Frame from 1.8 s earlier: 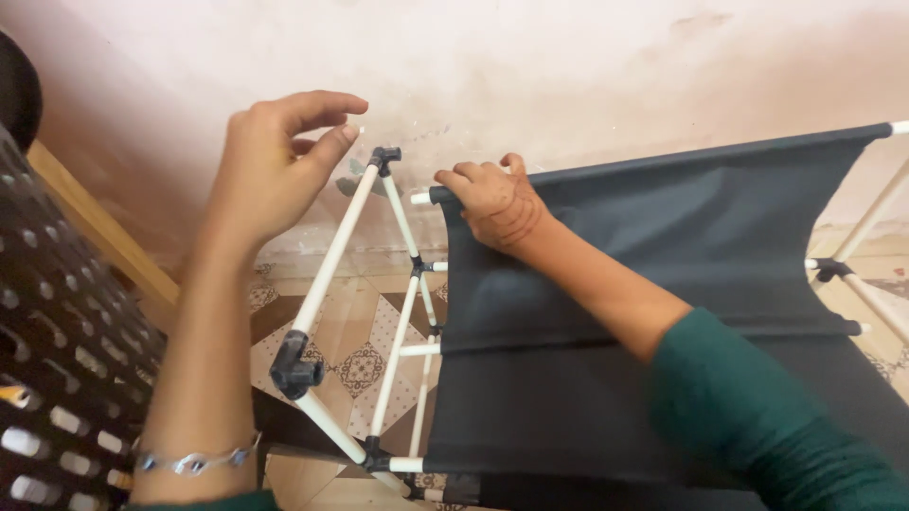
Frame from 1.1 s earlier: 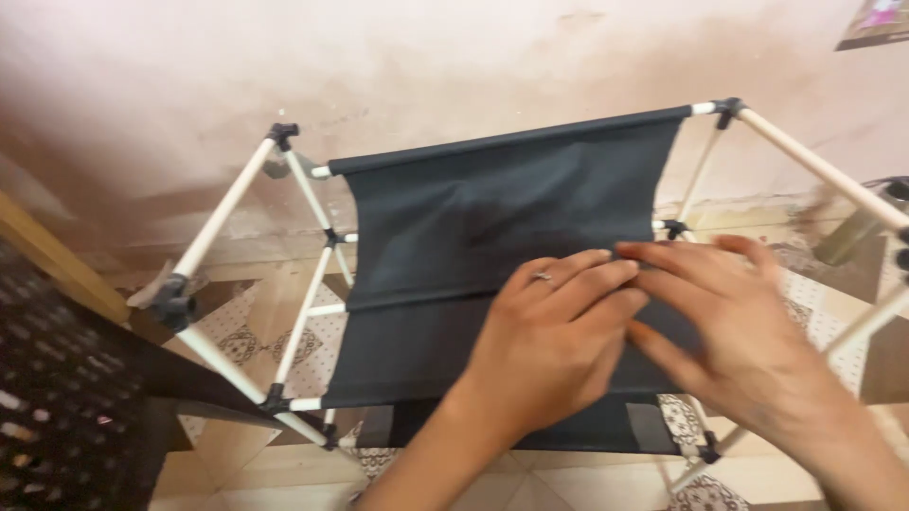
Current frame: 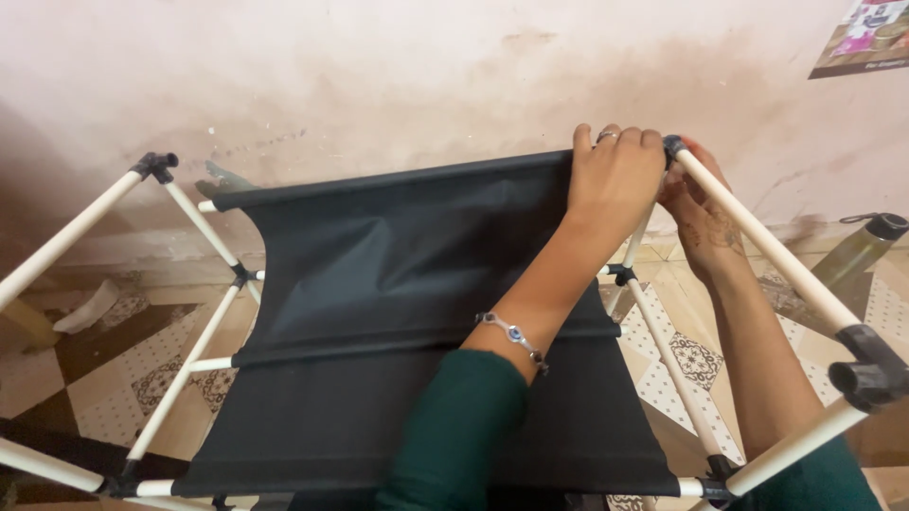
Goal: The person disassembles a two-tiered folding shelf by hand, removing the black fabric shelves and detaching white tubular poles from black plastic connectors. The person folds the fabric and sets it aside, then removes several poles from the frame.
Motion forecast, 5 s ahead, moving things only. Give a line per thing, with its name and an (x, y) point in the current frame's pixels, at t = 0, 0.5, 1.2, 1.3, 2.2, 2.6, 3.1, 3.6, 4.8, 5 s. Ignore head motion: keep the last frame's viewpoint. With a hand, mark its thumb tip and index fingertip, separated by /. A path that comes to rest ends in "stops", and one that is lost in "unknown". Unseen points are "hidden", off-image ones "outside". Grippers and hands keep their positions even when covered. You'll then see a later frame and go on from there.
black fabric shelf sheet: (419, 263) (417, 259) (422, 263) (421, 264) (428, 277) (425, 285) (431, 297) (426, 301) (420, 305) (420, 305)
white tubular pole: (433, 173) (432, 172) (442, 178) (440, 178) (449, 205) (453, 216) (453, 250) (442, 284) stops
left hand: (650, 162)/(645, 153) (641, 172)/(636, 170) (643, 175)/(639, 155) (642, 175)/(636, 159) (634, 164)/(641, 137) (618, 166)/(625, 161) (605, 273)/(627, 252) (593, 344)/(604, 335) outside/(355, 508) outside/(381, 481)
right hand: (666, 174)/(673, 144) (660, 170)/(659, 171) (661, 168)/(653, 160) (661, 165)/(652, 159) (660, 162)/(650, 159) (664, 167)/(652, 160) (699, 248)/(694, 235) (901, 441)/(886, 429) outside/(602, 497) outside/(560, 482)

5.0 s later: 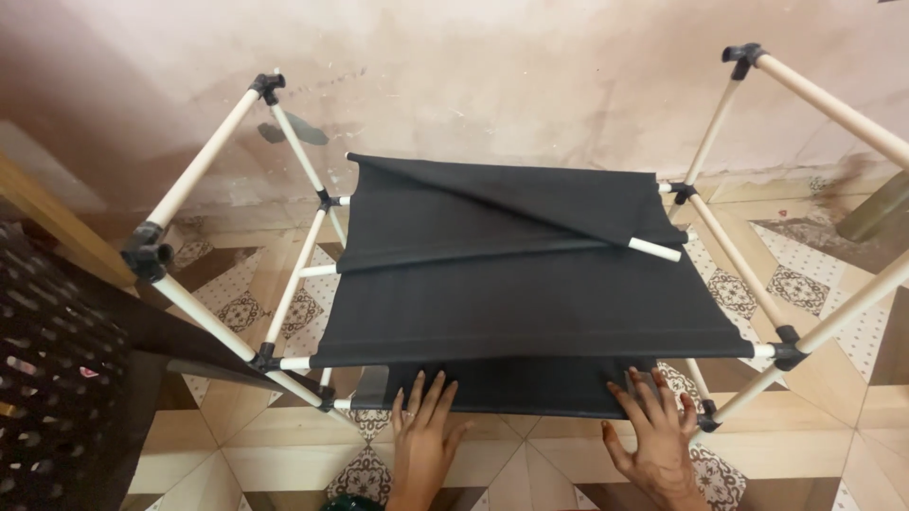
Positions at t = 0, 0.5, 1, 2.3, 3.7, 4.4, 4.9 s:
black fabric shelf sheet: (490, 221) (490, 221) (490, 221) (523, 240) (532, 277) (513, 278) (512, 277)
white tubular pole: (511, 207) (511, 207) (511, 207) (548, 242) (655, 385) (726, 421) (747, 432)
white tubular pole: (490, 253) (490, 253) (490, 253) (469, 248) (489, 327) stops
left hand: (467, 421)/(451, 384) (445, 411)/(446, 382) (491, 404)/(505, 386) (396, 233)/(409, 209) (570, 331)/(584, 312) (577, 331)/(586, 310) (579, 332)/(584, 310)
right hand: (611, 426)/(616, 386) (616, 415)/(606, 376) (698, 370)/(696, 365) (653, 315)/(671, 302) (785, 505)/(795, 464) (756, 448)/(752, 420) (797, 480)/(799, 447)

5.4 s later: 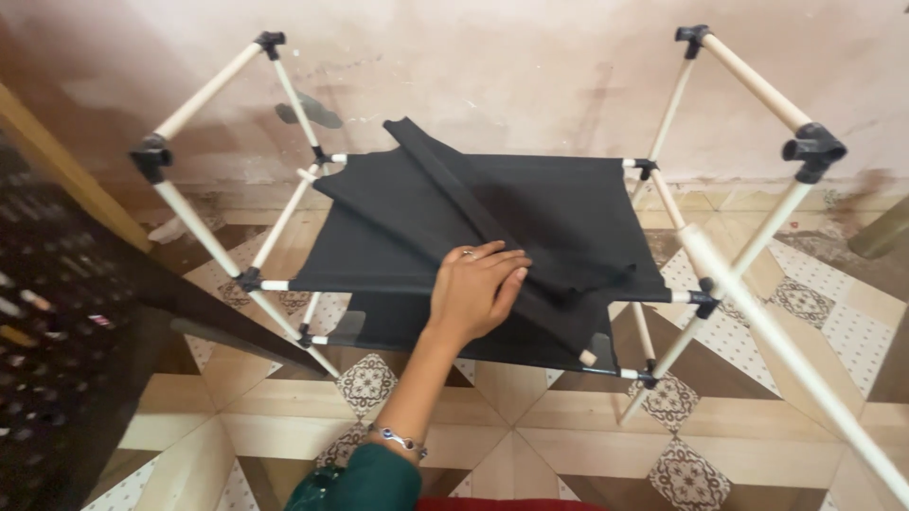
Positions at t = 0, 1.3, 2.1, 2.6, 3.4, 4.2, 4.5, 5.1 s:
black fabric shelf sheet: (469, 223) (494, 233) (493, 235) (488, 232) (474, 233) stops
white tubular pole: (802, 369) (636, 421) (647, 347) (673, 334) (627, 384) stops
white tubular pole: (443, 263) (443, 263) (443, 263) (443, 263) (443, 263) (514, 306) (514, 310) (547, 329)
right hand: (822, 437)/(820, 434) (653, 444)/(669, 455) (649, 414)/(670, 408) (658, 418)/(677, 415) (713, 383)/(723, 380) (637, 391)/(653, 379) (634, 386)/(644, 380) (661, 400)/(670, 392)

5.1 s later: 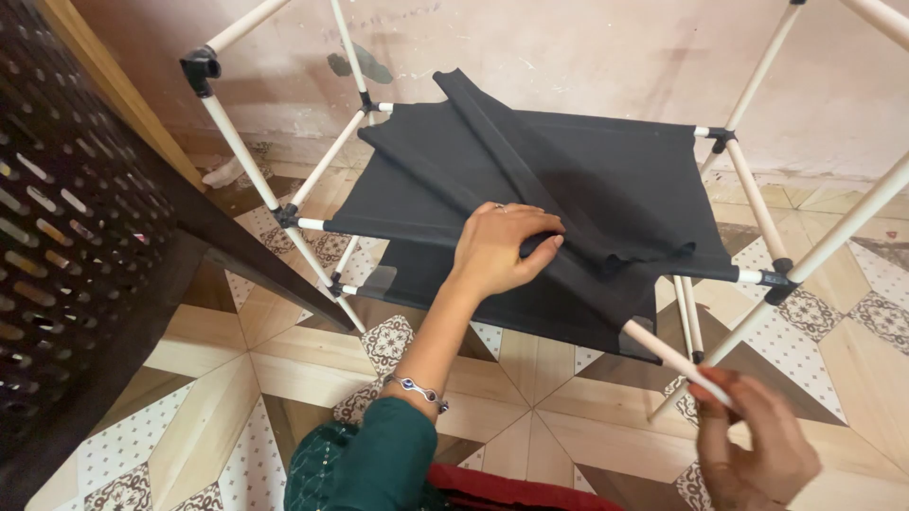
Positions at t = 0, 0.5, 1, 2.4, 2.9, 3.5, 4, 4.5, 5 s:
white tubular pole: (589, 301) (627, 320) (683, 345) hidden hidden (749, 359) (741, 360) (757, 354) (797, 367)
right hand: (709, 391)/(720, 384) (724, 410)/(752, 403) (786, 419)/(813, 404) unknown

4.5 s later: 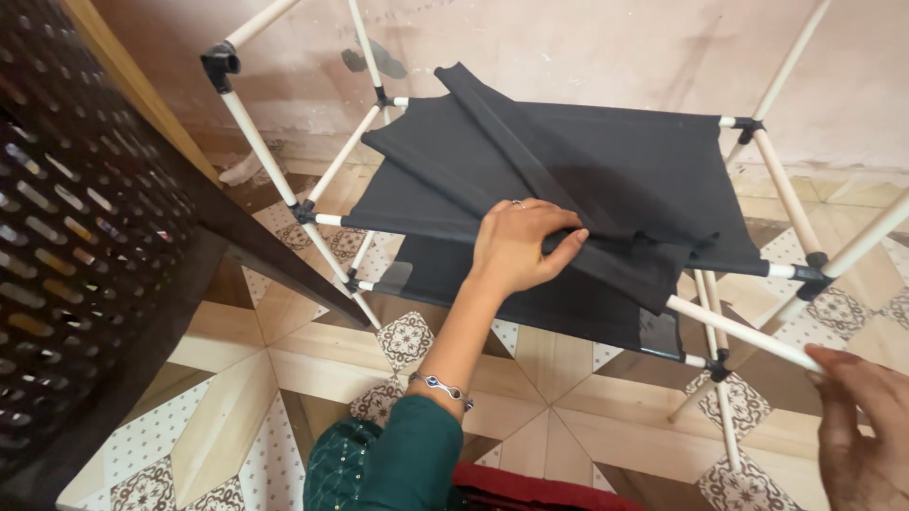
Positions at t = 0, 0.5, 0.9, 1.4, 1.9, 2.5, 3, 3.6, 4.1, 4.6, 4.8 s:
white tubular pole: (788, 352) (834, 368) (888, 383) outside outside (732, 342) (722, 346) (718, 340) (716, 336) stops
left hand: (582, 233)/(576, 226) (584, 234)/(576, 227) (573, 229)/(566, 210) (600, 416)/(606, 389) (579, 438)/(580, 408) stops
right hand: (816, 375)/(832, 367) outside outside outside (768, 368)/(764, 359) (729, 383)/(743, 374) (733, 394)/(742, 386) (710, 418)/(729, 410) (713, 458)/(729, 447) (704, 453)/(723, 439) (700, 444)/(718, 431)

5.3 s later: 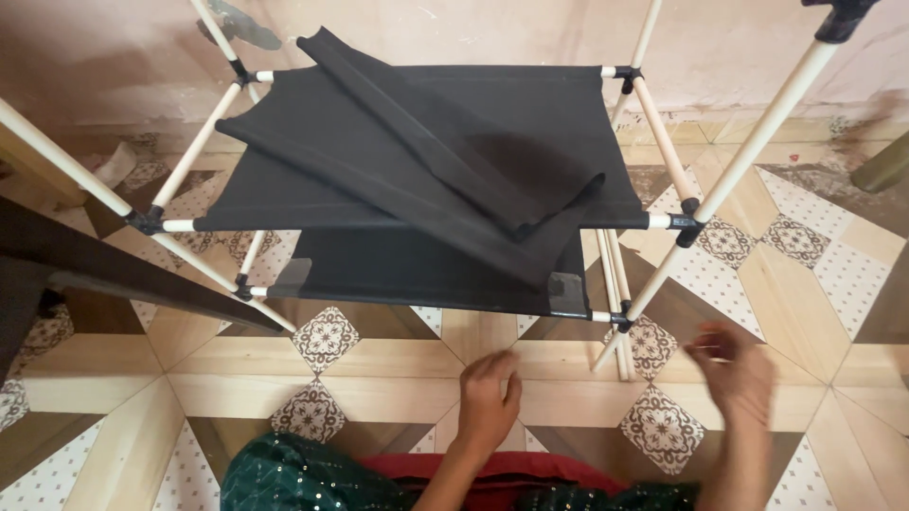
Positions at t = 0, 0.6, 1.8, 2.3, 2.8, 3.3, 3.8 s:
black fabric shelf sheet: (423, 165) (442, 187) (434, 276) (441, 295) (406, 343) (467, 393) (511, 412)
left hand: (516, 375)/(513, 350) (507, 310)/(514, 278) (455, 455)/(466, 439) (435, 407)/(447, 391) (483, 450)/(473, 404) (467, 443)/(465, 413) (411, 405)/(416, 388)
right hand: (683, 349)/(699, 332) (632, 331)/(646, 323) (523, 395)/(524, 377) (541, 382)/(566, 351) (529, 403)/(513, 374) (491, 416)/(501, 347) (602, 344)/(582, 323)

